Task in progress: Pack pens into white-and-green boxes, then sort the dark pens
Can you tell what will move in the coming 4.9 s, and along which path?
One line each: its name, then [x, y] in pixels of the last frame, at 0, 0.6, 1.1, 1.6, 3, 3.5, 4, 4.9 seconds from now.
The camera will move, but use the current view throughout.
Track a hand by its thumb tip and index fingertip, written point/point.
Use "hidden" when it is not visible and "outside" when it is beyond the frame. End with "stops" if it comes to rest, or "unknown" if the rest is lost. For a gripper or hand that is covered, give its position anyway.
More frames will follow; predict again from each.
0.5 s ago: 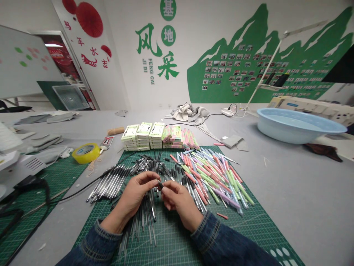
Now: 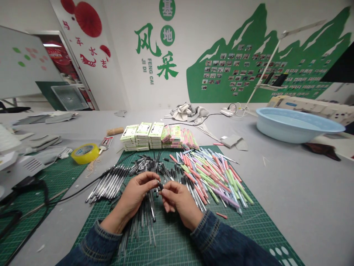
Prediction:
clear pen with black grip: [160, 186] [161, 186] [161, 186] [161, 187] [116, 169] hidden hidden hidden
thin pen refill: hidden hidden hidden hidden hidden hidden [152, 199] [157, 179]
left hand: [159, 181]/[159, 177] [159, 180]/[159, 179] [159, 181]/[161, 180] [160, 184]/[162, 182] [119, 169]/[116, 172] [129, 175]/[129, 175] [151, 185]/[146, 189] [158, 180]/[158, 181]
right hand: [161, 190]/[163, 194] [164, 186]/[160, 194] [164, 185]/[159, 195] [164, 186]/[158, 196] [169, 184]/[168, 185] [175, 186]/[168, 182] [174, 186]/[169, 182] [160, 192]/[160, 186]

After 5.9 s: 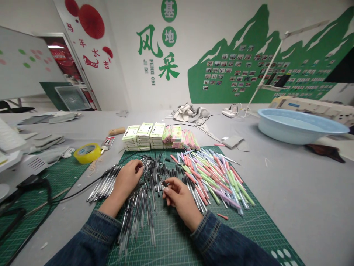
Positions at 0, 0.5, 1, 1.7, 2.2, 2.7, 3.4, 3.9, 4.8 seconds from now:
clear pen with black grip: [166, 185] [165, 187] [163, 186] [161, 186] [161, 185] [160, 186] [155, 183] [108, 169] hidden
small pen tip: [143, 166] [158, 176] [160, 183] hidden hidden hidden hidden hidden hidden
left hand: [144, 168]/[145, 168] [155, 177]/[155, 173] [159, 181]/[160, 178] [159, 181]/[161, 179] [158, 181]/[161, 179] [159, 181]/[161, 179] [149, 173]/[153, 171] [112, 169]/[110, 168] [130, 194]/[133, 194]
right hand: [165, 188]/[164, 184] [163, 191]/[162, 186] [162, 194]/[164, 188] [163, 189]/[163, 193] [161, 190]/[163, 194] [161, 191]/[162, 195] [164, 186]/[160, 192] [166, 185]/[165, 188] [166, 191]/[160, 191]

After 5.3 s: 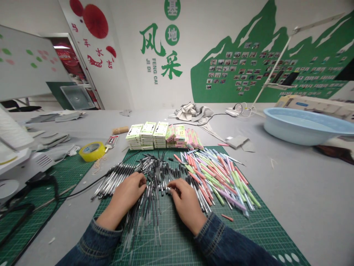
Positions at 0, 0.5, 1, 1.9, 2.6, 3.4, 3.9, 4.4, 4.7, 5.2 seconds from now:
clear pen barrel with black grip: hidden hidden hidden [170, 189] [169, 190] [163, 188] [170, 182] [170, 181] [167, 184] [169, 182]
thin pen refill: hidden hidden hidden [132, 166] [141, 168] [160, 183] hidden hidden hidden hidden
thin pen refill: hidden hidden hidden hidden hidden hidden hidden [146, 172] [144, 169] [154, 185]
left hand: [143, 185]/[145, 185] [159, 190]/[154, 193] [157, 188]/[154, 192] [145, 169]/[145, 169] [148, 169]/[147, 169] [160, 178]/[163, 179] [157, 187]/[153, 190] [150, 170]/[148, 174] [140, 165]/[140, 165] [154, 178]/[151, 184]
right hand: [174, 190]/[168, 188] [173, 189]/[170, 184] [179, 186]/[173, 186] [176, 187]/[170, 183] [175, 190]/[168, 187] [165, 194]/[161, 195] [171, 185]/[168, 186] [170, 187]/[166, 188] [169, 189]/[165, 192] [171, 187]/[167, 183]

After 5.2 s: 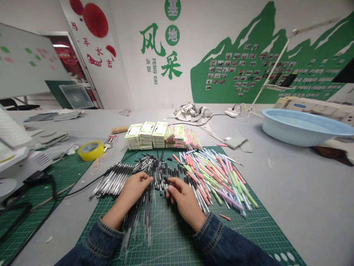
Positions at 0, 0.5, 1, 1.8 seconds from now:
left hand: [153, 177]/[150, 184] [135, 187]/[134, 188] [132, 193]/[133, 196] [143, 175]/[142, 174]

